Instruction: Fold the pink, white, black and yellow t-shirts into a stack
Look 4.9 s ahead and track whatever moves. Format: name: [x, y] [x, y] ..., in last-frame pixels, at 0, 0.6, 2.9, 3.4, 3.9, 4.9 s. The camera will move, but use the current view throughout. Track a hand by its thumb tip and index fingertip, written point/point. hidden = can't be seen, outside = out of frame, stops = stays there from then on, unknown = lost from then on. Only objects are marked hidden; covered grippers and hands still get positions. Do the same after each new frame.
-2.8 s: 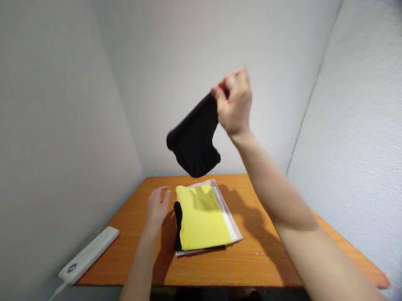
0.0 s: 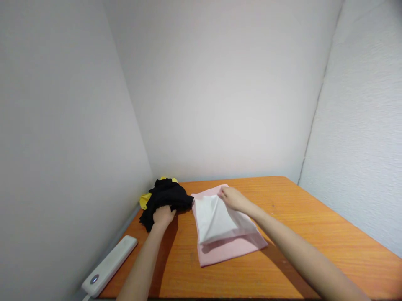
white t-shirt: [220, 220] [171, 169] hidden hidden [182, 198] [182, 198]
pink t-shirt: [231, 247] [231, 247] [290, 255] [299, 266] [278, 261] [290, 249]
left hand: [175, 210]/[169, 208] [153, 216]/[139, 201] unknown
right hand: [210, 174]/[209, 172] [170, 106]/[171, 111] [288, 289]/[285, 261] [310, 266]/[306, 262] [329, 214]/[329, 216] [336, 224]/[329, 213]

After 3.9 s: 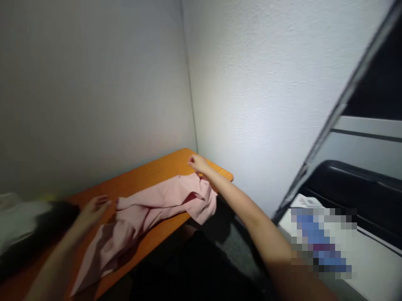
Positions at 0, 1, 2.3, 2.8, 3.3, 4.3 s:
pink t-shirt: [151, 213] [164, 198] [187, 193] [183, 197] [159, 180] outside
right hand: [189, 163]/[189, 165] [191, 167]/[191, 163] [196, 185]/[200, 185] [191, 186]/[192, 179] [170, 82]/[175, 90] outside

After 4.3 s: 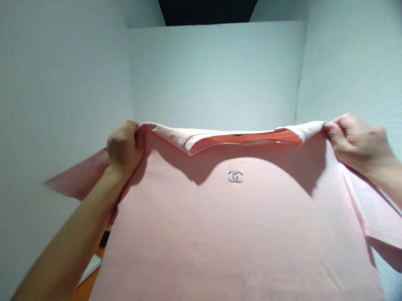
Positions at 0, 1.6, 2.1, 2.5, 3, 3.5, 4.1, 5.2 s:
pink t-shirt: [232, 226] outside [206, 286] [201, 266] [208, 270] [203, 258] [210, 265] [165, 276]
left hand: [146, 132]/[143, 133] [143, 215]/[155, 202] [169, 212]/[174, 208] [164, 207]/[168, 202] [171, 216]/[175, 207] [171, 215]/[175, 206] [171, 214]/[175, 205] outside/[250, 274]
right hand: [321, 131]/[318, 138] [230, 249]/[241, 230] unknown

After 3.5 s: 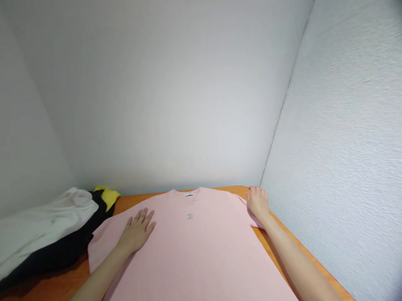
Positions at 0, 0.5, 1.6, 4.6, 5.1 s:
pink t-shirt: [192, 251] [193, 250] outside [169, 300] outside
left hand: [154, 224]/[152, 212] [154, 223]/[153, 211] outside/[243, 276] unknown
right hand: [247, 196]/[247, 193] [238, 206]/[240, 198] unknown

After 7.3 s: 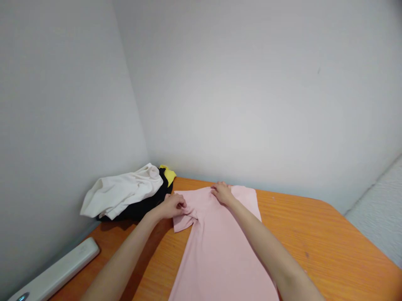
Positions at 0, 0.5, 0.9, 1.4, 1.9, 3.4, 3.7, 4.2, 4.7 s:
pink t-shirt: [220, 247] [222, 248] [220, 256] [223, 293] outside outside outside outside [216, 245]
left hand: [181, 212]/[184, 211] [178, 197]/[176, 196] [178, 196]/[178, 193] [189, 229]/[190, 215] outside/[179, 296] outside outside outside [198, 231]/[194, 228]
right hand: [213, 190]/[212, 189] [211, 186]/[211, 185] [210, 194]/[211, 187] [232, 262]/[242, 234] outside/[252, 287] outside outside outside [206, 190]/[205, 187]

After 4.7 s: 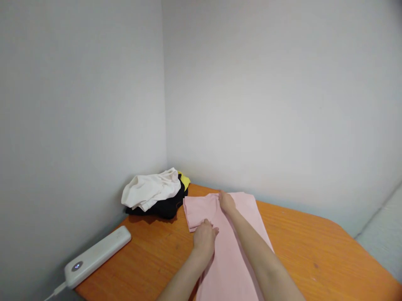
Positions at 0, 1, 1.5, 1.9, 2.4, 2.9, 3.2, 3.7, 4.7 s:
pink t-shirt: [229, 247] [232, 250] [235, 247] [231, 246] [238, 252] [238, 253] [238, 257] [237, 283] [237, 281]
left hand: [215, 231]/[210, 228] [193, 206]/[191, 208] [237, 202]/[234, 205] [229, 205]/[228, 201] [229, 201]/[225, 199] [226, 202]/[223, 196] [227, 200]/[225, 195] [204, 232]/[201, 234] [203, 234]/[199, 235]
right hand: [220, 196]/[219, 193] [212, 227]/[219, 207] unknown

